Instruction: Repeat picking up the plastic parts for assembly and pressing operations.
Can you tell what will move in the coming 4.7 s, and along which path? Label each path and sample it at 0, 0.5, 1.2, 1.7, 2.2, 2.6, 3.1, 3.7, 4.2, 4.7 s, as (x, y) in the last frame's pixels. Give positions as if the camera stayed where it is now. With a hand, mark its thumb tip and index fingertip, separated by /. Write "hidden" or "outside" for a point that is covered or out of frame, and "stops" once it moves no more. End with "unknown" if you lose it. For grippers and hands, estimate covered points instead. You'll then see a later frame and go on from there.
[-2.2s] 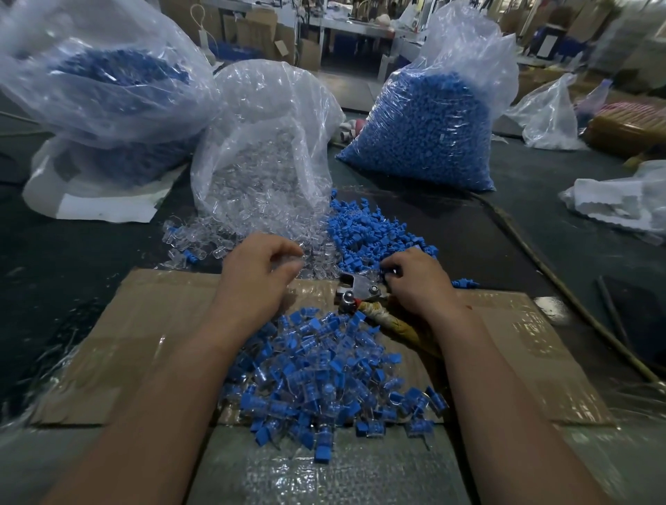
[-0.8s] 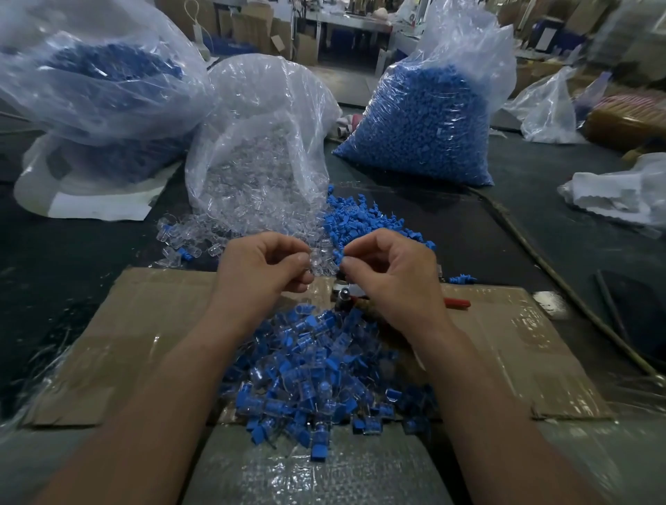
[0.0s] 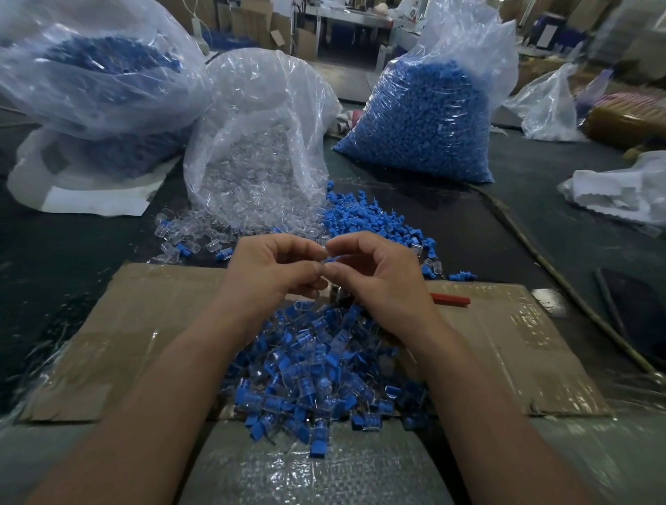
pliers with taped yellow and red handles: (375, 303) (375, 303) (375, 303) (375, 303) (375, 303) (385, 303) (383, 284) (369, 258) (365, 263) (361, 265)
clear plastic housing: (322, 261) (321, 263) (326, 267) (327, 263) (328, 268) (319, 255) (308, 247) (308, 238) stops
small blue plastic insert: (329, 259) (328, 263) (331, 267) (332, 262) (333, 268) (324, 253) (311, 244) (313, 235) (308, 232) (306, 233)
left hand: (323, 268)/(327, 260) (325, 268)/(324, 264) (330, 273)/(326, 266) (324, 270)/(326, 264) (332, 276)/(330, 267) (320, 261)/(316, 255) (308, 251)/(306, 246) (306, 240)/(310, 236) stops
right hand: (315, 268)/(320, 247) (314, 280)/(317, 255) (322, 278)/(322, 242) (327, 273)/(328, 234) (323, 280)/(320, 248) (387, 324)/(385, 286) (389, 300)/(382, 293) (369, 283)/(369, 256) (361, 290)/(361, 267) (360, 290)/(358, 276)

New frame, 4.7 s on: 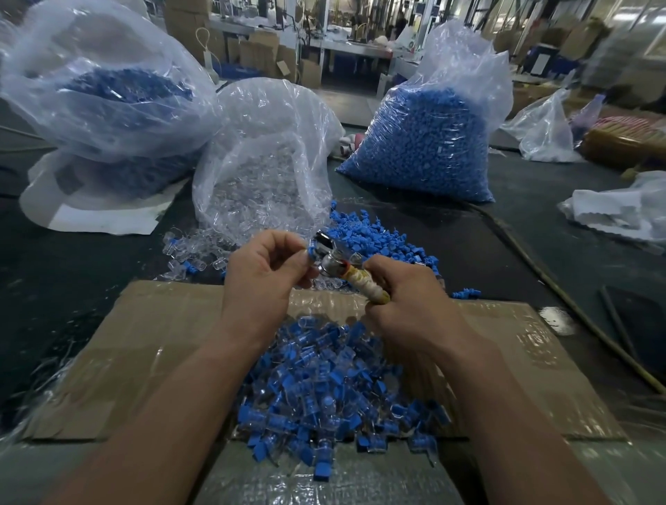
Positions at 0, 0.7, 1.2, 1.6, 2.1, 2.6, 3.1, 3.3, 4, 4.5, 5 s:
pliers with taped yellow and red handles: (365, 282) (397, 297) (381, 319) (385, 323) stops
clear plastic housing: (309, 253) (346, 302) hidden hidden hidden hidden hidden hidden hidden hidden hidden
small blue plastic insert: (311, 251) (353, 304) hidden hidden hidden hidden hidden hidden hidden hidden hidden
clear plastic housing: hidden hidden hidden hidden hidden (298, 268) (302, 267) (305, 270) (327, 272) stops
small blue plastic insert: hidden hidden hidden hidden hidden hidden hidden (380, 285) (334, 272) stops
left hand: (308, 257)/(312, 253) (342, 302)/(346, 301) (324, 277)/(327, 276) (273, 255)/(276, 235) (298, 281)/(303, 267) (291, 272)/(303, 251) (299, 272)/(308, 249) (305, 274)/(314, 261) (327, 275)/(328, 268) (336, 284)/(334, 276) (330, 282)/(335, 275)
right hand: (365, 307)/(362, 293) (396, 321)/(389, 295) (370, 338)/(372, 301) (375, 300)/(376, 298) (403, 272)/(396, 272) (373, 265)/(364, 246) (389, 284)/(373, 270) (387, 282)/(372, 275) (336, 277)/(335, 275) (332, 277)/(326, 257) (331, 275)/(324, 255)

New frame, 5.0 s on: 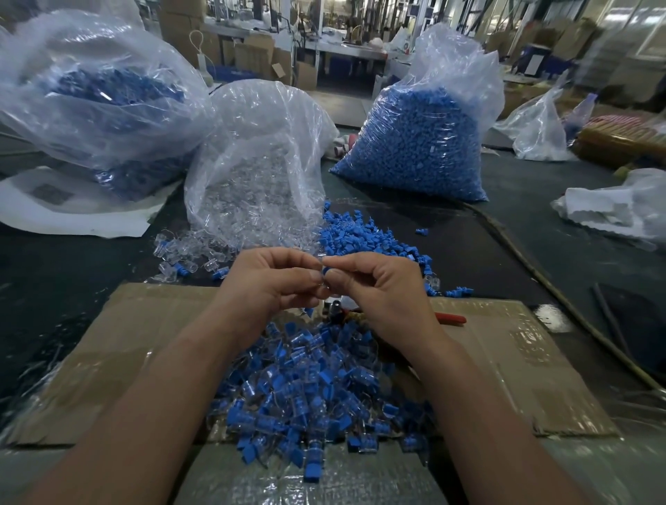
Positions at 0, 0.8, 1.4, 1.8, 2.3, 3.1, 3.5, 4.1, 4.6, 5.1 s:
pliers with taped yellow and red handles: (373, 321) (373, 321) (373, 321) (373, 321) (379, 322) (379, 303) (395, 263) (365, 276) (364, 281) (360, 284)
clear plastic housing: (321, 272) (321, 274) (322, 278) (320, 281) (314, 273) (309, 270) (302, 260) stops
small blue plastic insert: (325, 270) (327, 274) (328, 279) (326, 282) (318, 271) (313, 266) (305, 257) (309, 252) (309, 256) (309, 258)
left hand: (321, 282)/(326, 275) (320, 284)/(321, 275) (324, 287)/(322, 279) (321, 287)/(320, 283) (315, 277)/(311, 273) (309, 273)/(308, 271) (298, 262)/(300, 260) (302, 257)/(303, 255) (303, 260)/(307, 257) (301, 261)/(304, 261)
right hand: (323, 275)/(315, 255) (317, 286)/(317, 249) (321, 287)/(320, 262) (322, 288)/(318, 264) (392, 308)/(392, 286) (392, 312)/(376, 301) (388, 274)/(393, 265) (353, 288)/(358, 273) (351, 291)/(356, 279) (350, 293)/(356, 293)

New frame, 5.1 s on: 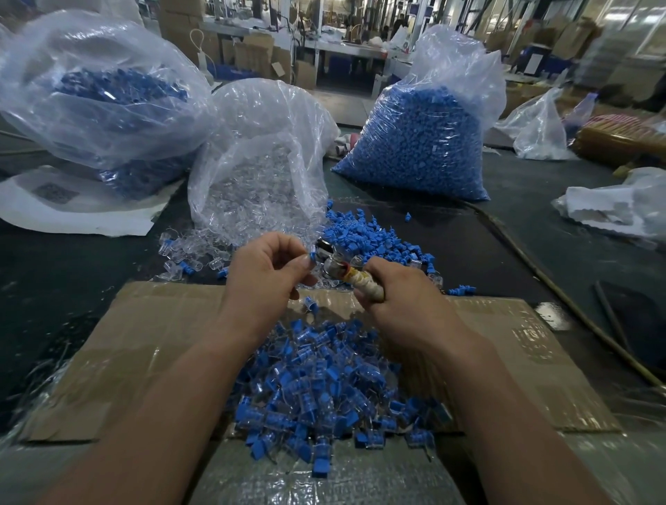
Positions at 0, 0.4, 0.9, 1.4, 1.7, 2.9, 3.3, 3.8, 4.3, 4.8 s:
pliers with taped yellow and red handles: (364, 282) (361, 281) (380, 286) (380, 309) (380, 318) stops
clear plastic housing: (310, 258) (307, 258) (299, 249) hidden hidden hidden hidden hidden hidden hidden
small blue plastic insert: (313, 256) (310, 256) (302, 246) hidden hidden hidden hidden hidden hidden hidden
clear plastic housing: hidden hidden hidden hidden hidden hidden (295, 259) (314, 255) stops
left hand: (306, 259)/(309, 259) (304, 259)/(307, 259) (296, 251)/(295, 246) (343, 328)/(344, 328) (286, 248)/(291, 242) (291, 274)/(296, 263) (284, 257)/(302, 239) (316, 259)/(320, 248) (316, 267)/(316, 240) (312, 270)/(317, 249)
right hand: (354, 291)/(360, 291) (353, 294)/(357, 288) (383, 305)/(371, 290) (364, 337)/(367, 295) (369, 342)/(364, 294) (394, 279)/(378, 281) (384, 270)/(373, 260) (367, 285)/(358, 265) (365, 282)/(348, 272) (370, 274)/(359, 268)

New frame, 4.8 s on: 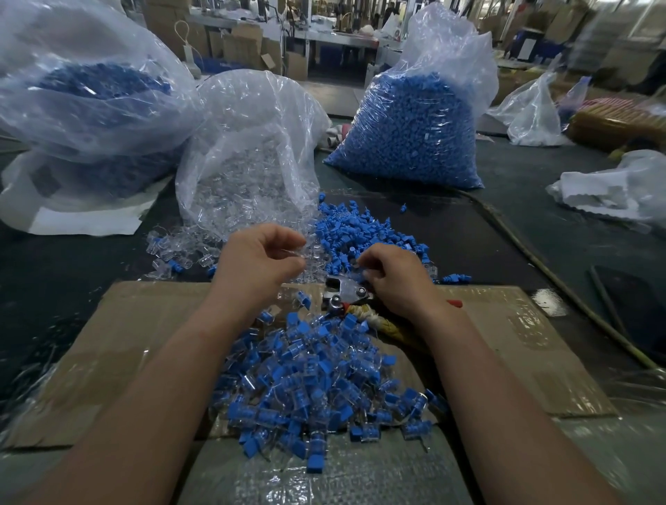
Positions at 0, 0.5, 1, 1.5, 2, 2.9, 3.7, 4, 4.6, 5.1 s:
pliers with taped yellow and red handles: (377, 313) (377, 313) (377, 313) (377, 313) (377, 313) (377, 313) (378, 314) (377, 308) (376, 269) (361, 260)
clear plastic housing: (303, 253) (318, 256) (322, 261) (325, 262) (325, 264) (329, 267) (318, 256) (318, 256) (309, 249) (302, 238)
small blue plastic insert: (359, 269) (329, 254) (327, 259) (331, 258) (331, 264) (334, 267) (323, 254) (322, 254) (313, 246) (305, 235)
left hand: (305, 263)/(308, 242) (318, 262)/(312, 261) (324, 264)/(323, 258) (330, 268)/(327, 262) (324, 268)/(325, 265) (328, 273)/(329, 269) (316, 259)/(316, 257) (317, 259)/(317, 257) (307, 252)/(309, 250) (298, 241)/(302, 238)
right hand: (364, 267)/(353, 261) (327, 262)/(325, 251) (318, 270)/(324, 258) (321, 267)/(323, 247) (320, 276)/(318, 246) (327, 277)/(325, 251) (388, 340)/(379, 292) (383, 335)/(374, 288) (386, 284)/(383, 268) (352, 274)/(358, 264)

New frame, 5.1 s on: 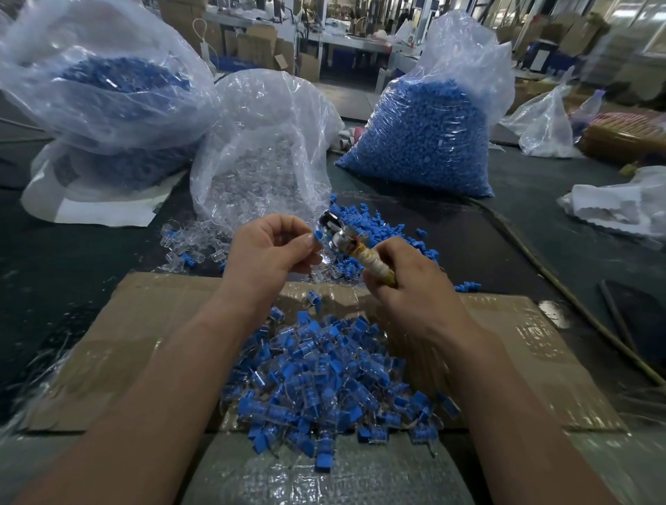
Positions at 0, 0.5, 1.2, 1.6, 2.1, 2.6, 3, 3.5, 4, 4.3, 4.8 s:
pliers with taped yellow and red handles: (373, 262) (370, 267) (365, 268) (364, 268) (363, 269) (378, 274) (375, 297) (378, 310) stops
clear plastic housing: (315, 237) (316, 239) (313, 241) (312, 244) (311, 244) (299, 235) (324, 285) hidden hidden hidden hidden
small blue plastic insert: (318, 234) (318, 236) (315, 238) (314, 242) (313, 242) (302, 232) (328, 290) hidden hidden hidden hidden
clear plastic housing: hidden hidden hidden hidden hidden hidden hidden hidden hidden (325, 271) (296, 252)
left hand: (311, 240)/(315, 237) (313, 241)/(317, 237) (310, 242)/(314, 241) (311, 246)/(312, 244) (307, 245)/(311, 243) (294, 237)/(298, 234) (323, 285)/(322, 287) (305, 262)/(306, 268) (306, 263)/(309, 246) (327, 271)/(327, 265) (293, 236)/(292, 247)
right hand: (362, 276)/(369, 266) (357, 281)/(362, 271) (357, 282)/(357, 274) (358, 284)/(356, 275) (359, 285)/(358, 275) (382, 291)/(367, 278) (367, 316)/(361, 286) (369, 299)/(363, 288) (376, 288)/(364, 285) (378, 286)/(365, 288) (380, 280)/(372, 281)

